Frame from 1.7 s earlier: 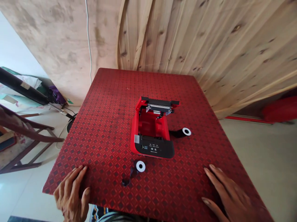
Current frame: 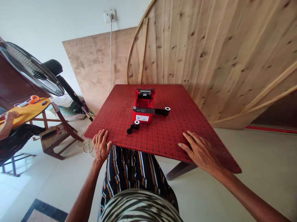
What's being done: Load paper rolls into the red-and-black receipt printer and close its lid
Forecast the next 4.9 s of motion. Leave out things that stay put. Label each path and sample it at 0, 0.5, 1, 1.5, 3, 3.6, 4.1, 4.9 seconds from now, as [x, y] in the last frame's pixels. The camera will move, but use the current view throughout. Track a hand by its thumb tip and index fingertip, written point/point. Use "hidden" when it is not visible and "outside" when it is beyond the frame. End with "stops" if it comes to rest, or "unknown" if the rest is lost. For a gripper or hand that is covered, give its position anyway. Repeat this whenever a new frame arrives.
larger black paper roll: [167, 111] [167, 111] [167, 111] [167, 111] [153, 104] [151, 103] [141, 103] [167, 97]
left hand: [111, 141]/[107, 132] [114, 144]/[107, 133] [117, 119]/[115, 113] [138, 115]/[137, 107] [146, 100]/[144, 103] [143, 100]/[140, 104] [137, 105]/[136, 112] [133, 103]/[134, 105]
right hand: [179, 143]/[181, 133] [180, 143]/[181, 134] [161, 125]/[162, 125] [164, 113]/[171, 108] [151, 99]/[151, 100] [149, 97]/[149, 100] [137, 97]/[138, 99] [158, 95]/[157, 94]

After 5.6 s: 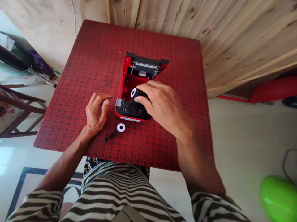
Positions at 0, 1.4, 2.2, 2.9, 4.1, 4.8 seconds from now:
red-and-black receipt printer with hinged lid: [138, 83] [138, 83] [139, 92] [137, 94] [135, 97] [136, 92]
left hand: [108, 101]/[112, 100] [108, 100]/[113, 101] [127, 71]/[139, 69] [128, 129]/[132, 100] [121, 118]/[119, 101] [124, 117]/[120, 101]
right hand: [136, 96]/[133, 94] [135, 106]/[131, 103] [147, 107]/[140, 107] [144, 110]/[136, 108] [149, 101]/[146, 104] [149, 101]/[146, 102]

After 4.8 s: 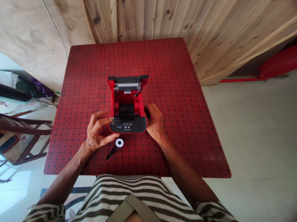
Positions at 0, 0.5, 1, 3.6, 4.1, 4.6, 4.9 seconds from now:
larger black paper roll: [126, 110] [126, 110] [124, 106] [157, 102] stops
left hand: [120, 133]/[112, 120] [120, 135]/[110, 113] [120, 135]/[110, 112] unknown
right hand: [142, 111]/[140, 113] [135, 109]/[131, 109] [126, 104]/[123, 106] unknown

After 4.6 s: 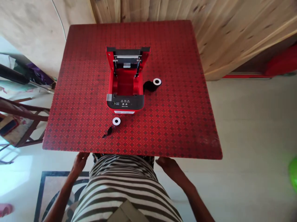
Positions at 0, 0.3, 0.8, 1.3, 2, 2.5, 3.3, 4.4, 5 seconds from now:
red-and-black receipt printer with hinged lid: [126, 81] [126, 81] [126, 81] [126, 81] [126, 81] [126, 81] [126, 81] [127, 89] [128, 90]
smaller black paper roll: [116, 122] [116, 122] [116, 125] [131, 87] [123, 87] [124, 88] [124, 85] hidden hidden
left hand: [96, 150]/[93, 155] [89, 148]/[88, 157] [116, 130]/[115, 121] [109, 113]/[109, 110] [105, 95]/[108, 92] [106, 96]/[110, 92] [106, 42]/[110, 30] [125, 116]/[124, 90] [123, 122]/[108, 88]
right hand: [154, 157]/[158, 165] [137, 143]/[134, 138] [119, 126]/[113, 118] [136, 94]/[127, 83] [129, 87]/[123, 89] [127, 85]/[125, 91] [128, 93]/[123, 95] [131, 98]/[126, 96] [147, 105]/[137, 96]

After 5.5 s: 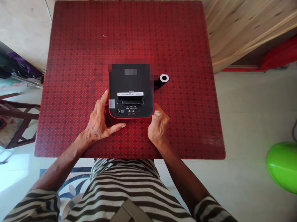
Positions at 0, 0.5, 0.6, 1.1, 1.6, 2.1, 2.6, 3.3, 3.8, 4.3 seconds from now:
left hand: [125, 128]/[107, 92] [122, 124]/[105, 91] [123, 126]/[104, 92] [120, 124]/[110, 105] [119, 121]/[112, 103] [118, 119]/[111, 103] [118, 119]/[111, 102] [118, 120]/[111, 102] [119, 119]/[111, 103] [119, 120]/[110, 100]
right hand: [157, 111]/[140, 106] [158, 113]/[140, 108] [160, 112]/[141, 106] [164, 107]/[143, 102] [164, 107]/[143, 105] [162, 107]/[143, 106] [163, 107]/[144, 105] [162, 108]/[145, 104] [163, 107]/[145, 104] [156, 97]/[149, 93]

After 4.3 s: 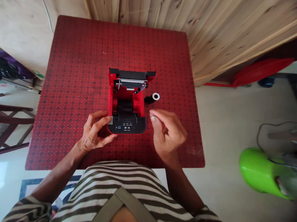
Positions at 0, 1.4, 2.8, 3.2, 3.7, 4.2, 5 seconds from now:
larger black paper roll: [155, 97] [155, 97] [220, 166] [124, 106] stops
smaller black paper roll: [125, 107] [177, 125] [150, 132] stops
left hand: [116, 133]/[109, 117] [117, 132]/[107, 111] [118, 133]/[109, 110] [118, 134]/[109, 111] [118, 134]/[109, 110] [118, 134]/[110, 111] [111, 96]/[106, 64]
right hand: [150, 117]/[144, 112] [165, 128]/[172, 118] [196, 178]/[173, 144] [127, 108]/[121, 108] [126, 105]/[121, 106] [122, 116]/[117, 115] [130, 112]/[124, 115]

